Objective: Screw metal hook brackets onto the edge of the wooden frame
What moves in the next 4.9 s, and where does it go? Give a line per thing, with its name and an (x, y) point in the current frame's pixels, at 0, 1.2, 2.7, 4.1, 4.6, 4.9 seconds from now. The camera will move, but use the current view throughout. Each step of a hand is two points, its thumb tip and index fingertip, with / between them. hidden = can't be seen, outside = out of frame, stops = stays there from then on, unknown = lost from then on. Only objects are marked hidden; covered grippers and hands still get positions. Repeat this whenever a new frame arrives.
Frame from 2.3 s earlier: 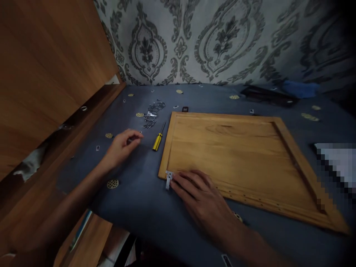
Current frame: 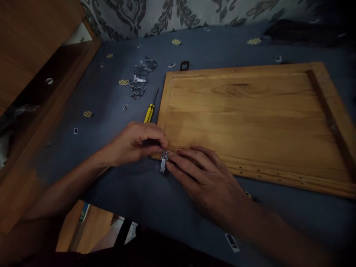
left hand: (170, 146)/(164, 154) (169, 155)/(172, 161) (169, 154)/(169, 155) (127, 110)/(129, 111) (124, 116)/(129, 119) (124, 117)/(127, 121)

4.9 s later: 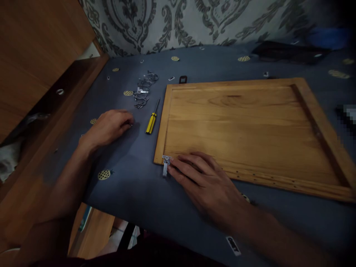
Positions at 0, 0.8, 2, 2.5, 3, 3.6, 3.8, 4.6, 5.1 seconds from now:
small metal screw: (131, 125) hidden (167, 161) hidden hidden hidden hidden hidden (170, 162)
left hand: (128, 125)/(131, 129) (133, 118)/(138, 122) (166, 163)/(166, 167) (173, 163)/(168, 168) (172, 164)/(173, 169) (173, 163)/(173, 168) (170, 164)/(174, 169) (172, 167)/(172, 171) (174, 165)/(169, 168)

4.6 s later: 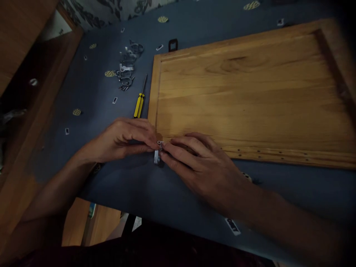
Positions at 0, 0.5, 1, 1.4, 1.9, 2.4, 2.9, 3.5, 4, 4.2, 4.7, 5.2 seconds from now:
left hand: (161, 153)/(162, 156) (164, 150)/(159, 154) (161, 151)/(161, 157) (153, 166)/(159, 142) (161, 170)/(162, 141) (159, 167)/(160, 147) (156, 150)/(160, 148) (159, 152)/(161, 153) (156, 146)/(153, 150) (157, 145)/(154, 149) stops

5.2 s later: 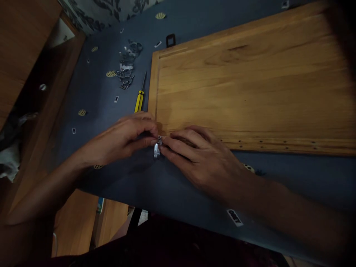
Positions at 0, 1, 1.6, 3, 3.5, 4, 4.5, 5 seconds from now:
left hand: (159, 138)/(154, 143) (160, 141)/(153, 144) (165, 142)/(153, 145) (163, 163)/(161, 138) stops
right hand: (172, 152)/(160, 147) (172, 152)/(161, 147) (173, 152)/(160, 148) (170, 155)/(159, 150) (174, 153)/(159, 148) (164, 141)/(158, 141) stops

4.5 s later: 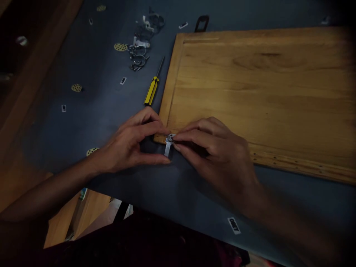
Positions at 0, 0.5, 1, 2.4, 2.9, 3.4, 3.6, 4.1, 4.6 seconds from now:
right hand: (177, 138)/(168, 143) (177, 138)/(174, 145) (180, 139)/(177, 146) (181, 137)/(176, 144) (176, 137)/(173, 144) (173, 136)/(172, 143) (174, 136)/(172, 143) (177, 144)/(170, 151) (178, 148)/(167, 151)

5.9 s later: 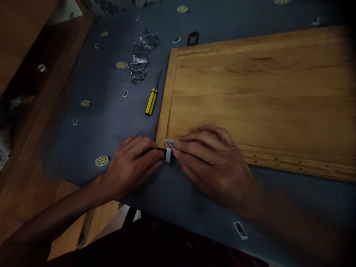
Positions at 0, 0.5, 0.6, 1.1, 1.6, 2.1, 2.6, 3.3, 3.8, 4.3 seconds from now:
small metal screw: (161, 154) (160, 151) (163, 149) (168, 146) (169, 146) (170, 144) (171, 144) hidden hidden hidden
left hand: (163, 158)/(163, 158) (157, 150)/(160, 152) (159, 148)/(162, 152) (169, 144)/(167, 149) (171, 143)/(168, 150) (170, 142)/(166, 148) (176, 143)/(165, 149) (172, 171)/(172, 138) (175, 167)/(172, 140) (175, 168)/(172, 142)
right hand: (177, 152)/(170, 159) (174, 153)/(170, 156) (175, 153)/(170, 158) (178, 151)/(171, 158) (179, 150)/(171, 156) (179, 151)/(170, 158) (179, 149)/(172, 157) (177, 151)/(173, 157) (177, 153)/(171, 153) (180, 152)/(163, 149)

